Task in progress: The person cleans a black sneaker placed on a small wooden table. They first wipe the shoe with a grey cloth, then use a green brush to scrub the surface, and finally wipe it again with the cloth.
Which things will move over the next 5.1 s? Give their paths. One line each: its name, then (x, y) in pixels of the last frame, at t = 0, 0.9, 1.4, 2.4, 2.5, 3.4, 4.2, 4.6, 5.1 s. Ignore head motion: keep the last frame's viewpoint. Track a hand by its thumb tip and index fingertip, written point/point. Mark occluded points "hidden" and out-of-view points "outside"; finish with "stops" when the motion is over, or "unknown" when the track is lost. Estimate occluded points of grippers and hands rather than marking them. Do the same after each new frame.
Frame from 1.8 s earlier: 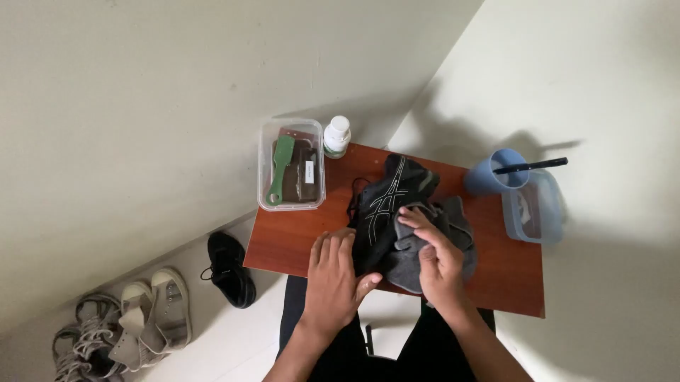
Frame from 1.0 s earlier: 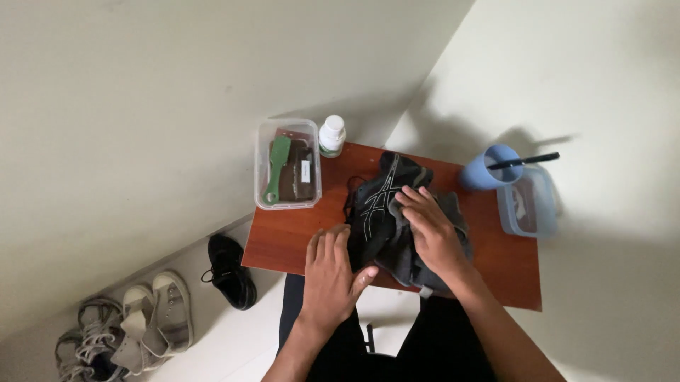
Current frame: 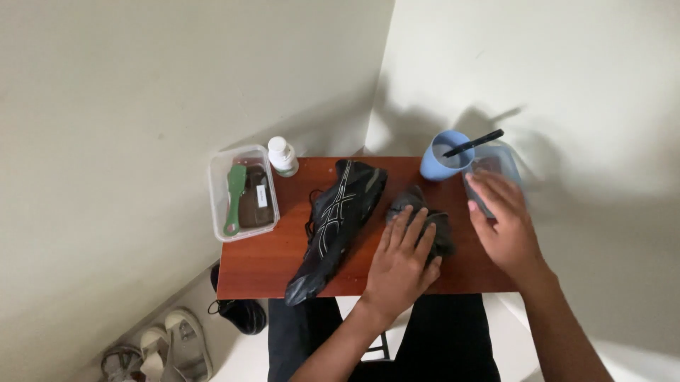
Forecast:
black sneaker with white stripes: (338, 226) (323, 230) (326, 230) (326, 230) (326, 230) (332, 232) (323, 240) (324, 242) (329, 244)
black toothbrush: (471, 144) (486, 153) (498, 170) (493, 186) (503, 188) (463, 213) (419, 202) (422, 204) (427, 201)
left hand: (440, 254)/(433, 224) (367, 223)/(369, 179) (431, 215)/(425, 179) (483, 228)/(489, 211) (482, 231)/(490, 211) (310, 273)/(317, 233) (319, 250)/(332, 233) (327, 252)/(334, 238) (353, 276)/(339, 245)
right hand: (469, 202)/(467, 176) (517, 168)/(514, 169) (523, 190)/(520, 187) (513, 207)/(506, 199) (518, 208)/(511, 200) (465, 211)/(483, 233) (419, 195)/(444, 199) (394, 204)/(423, 213) (399, 197)/(428, 213)

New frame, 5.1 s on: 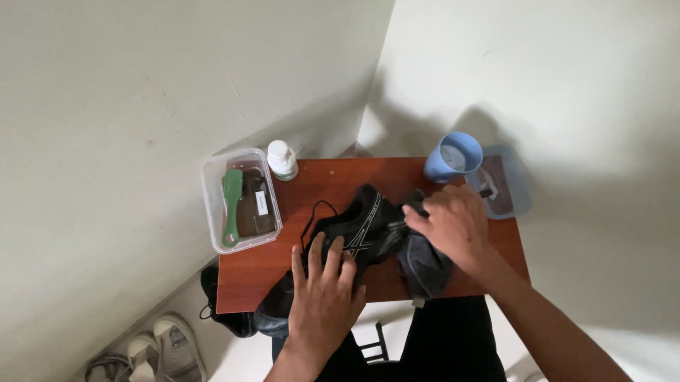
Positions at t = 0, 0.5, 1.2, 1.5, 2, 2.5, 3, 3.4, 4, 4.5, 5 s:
black toothbrush: (438, 210) (426, 225) (426, 243) (417, 239) (425, 228) (431, 218) (443, 222) (431, 230) (440, 225) (437, 237) (432, 217)
left hand: (361, 288)/(347, 257) (360, 278)/(354, 236) (360, 276)/(353, 234) (353, 278)/(348, 232) (356, 279)/(353, 236) (358, 278)/(354, 236) (358, 277)/(355, 237) (359, 277)/(354, 236) (356, 277)/(352, 234) (355, 275)/(350, 231) (355, 279)/(346, 232)
right hand: (407, 206)/(437, 222) (395, 219)/(422, 237) (393, 234)/(415, 255) (378, 241)/(404, 257) (397, 219)/(409, 243) (406, 206)/(415, 237) (425, 207)/(435, 235) (409, 220)/(420, 249) (423, 206)/(429, 234) (409, 222)/(415, 255) (404, 208)/(416, 236)

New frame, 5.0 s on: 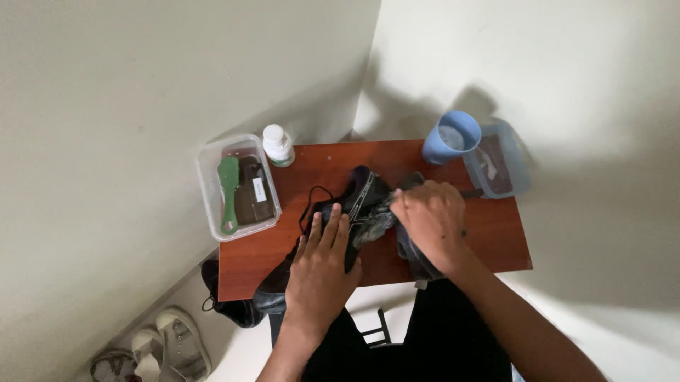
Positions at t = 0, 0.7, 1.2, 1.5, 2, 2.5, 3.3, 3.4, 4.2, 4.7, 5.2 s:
black sneaker with white stripes: (329, 238) (319, 234) (371, 223) (382, 228) (387, 246) (365, 261) (377, 244) (375, 243) (385, 249) (359, 276) (358, 290)
black toothbrush: (431, 197) (448, 190) (509, 190) (509, 196) (496, 202) (496, 202) (514, 208) (506, 232) (482, 234) (444, 266) (440, 264)
left hand: (355, 262)/(345, 215) (385, 233)/(358, 179) (401, 258)/(396, 190) (415, 260)/(401, 198) (421, 288)/(367, 229) (418, 310)/(374, 254) (434, 277)/(383, 231) (426, 279)/(375, 233) (432, 279)/(382, 242) (394, 316)/(332, 294) (364, 306)/(331, 313)
right hand: (402, 189)/(416, 217) (427, 173)/(442, 208) (484, 170)/(497, 209) (492, 174)/(493, 215) (470, 186)/(488, 220) (464, 188)/(483, 225) (491, 189)/(498, 229) (478, 215)/(490, 253) (462, 208)/(469, 236) (425, 240)/(451, 272) (420, 241)/(440, 267)

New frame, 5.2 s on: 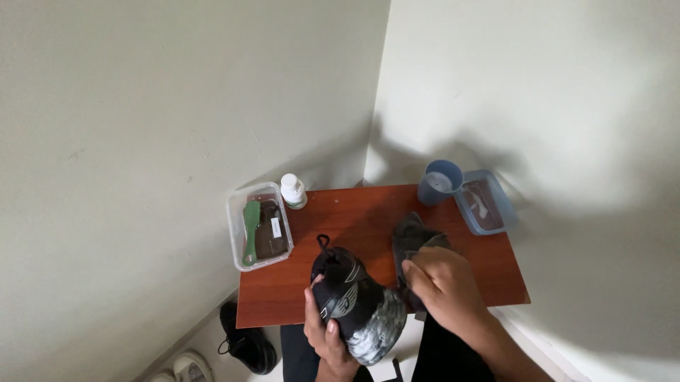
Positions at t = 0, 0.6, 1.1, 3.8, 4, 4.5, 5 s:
black sneaker with white stripes: (355, 303) (349, 304) (368, 251) (358, 310) (364, 264) (331, 261) (327, 261)
black toothbrush: (425, 282) (418, 283) (471, 243) (420, 270) (469, 246) (456, 251) (426, 258)
left hand: (362, 320)/(331, 319) (353, 323)/(324, 318) (411, 266)/(386, 236) (340, 343)/(328, 297) (412, 280)/(381, 243) (380, 277)/(376, 225) (348, 277)/(347, 241)
right hand: (407, 262)/(426, 286) (396, 263)/(411, 284) (447, 231)/(464, 260) (403, 247)/(419, 272) (455, 230)/(455, 259) (432, 235)/(440, 253) (385, 249)/(399, 264)

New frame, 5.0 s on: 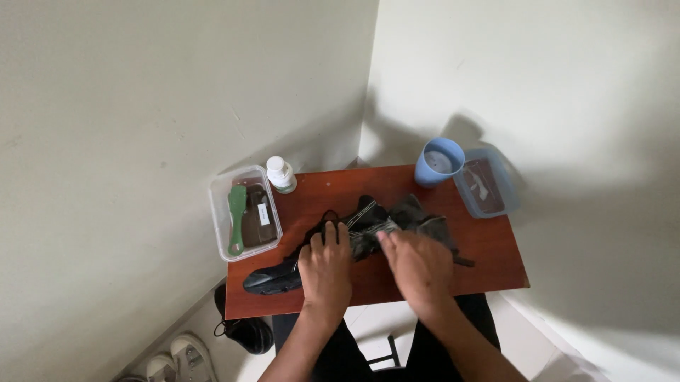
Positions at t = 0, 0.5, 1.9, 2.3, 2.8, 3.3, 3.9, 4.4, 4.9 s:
black sneaker with white stripes: (319, 249) (325, 249) (335, 246) (335, 246) (327, 245) (320, 243) (323, 241) (326, 243) (329, 245)
grey cloth: (421, 238) (421, 238) (512, 205) (503, 218) (440, 234) (410, 235) (404, 232) (401, 238) (397, 248)
black toothbrush: (423, 246) (434, 240) (497, 188) (502, 194) stops
left hand: (342, 264)/(340, 227) (352, 260)/(342, 221) (462, 262)/(470, 240) (480, 258)/(475, 236) (331, 277)/(326, 232) (325, 274)/(323, 234) stops
right hand: (379, 236)/(395, 251) (404, 231)/(417, 249) (499, 206)/(489, 189) (443, 265)/(457, 235) (368, 282)/(363, 236) (355, 281)/(345, 241) (357, 251)/(348, 236) (377, 248)/(366, 239) (385, 248)/(373, 241)

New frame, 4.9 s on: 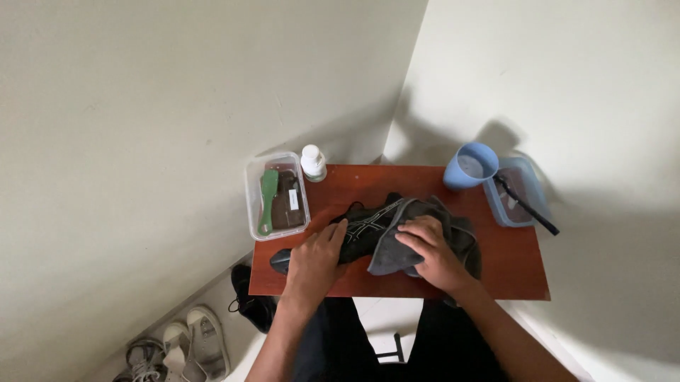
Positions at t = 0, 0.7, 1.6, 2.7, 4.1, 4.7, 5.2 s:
black sneaker with white stripes: (351, 236) (348, 234) (345, 240) (369, 235) (352, 238) (350, 223) (352, 225)
grey cloth: (427, 242) (433, 244) (434, 244) (481, 234) (449, 256) (444, 255) (450, 253)
left hand: (342, 266)/(345, 222) (345, 264)/(349, 226) (372, 256)/(371, 215) (384, 275)/(333, 221) (398, 235)/(407, 204) (405, 251)/(409, 223) (426, 259)/(426, 261)
right hand: (406, 245)/(395, 237) (415, 236)/(408, 221) (413, 238)/(417, 224) (450, 245)/(448, 207) (472, 253)/(470, 227) (462, 256)/(461, 243) (470, 263)/(478, 239)

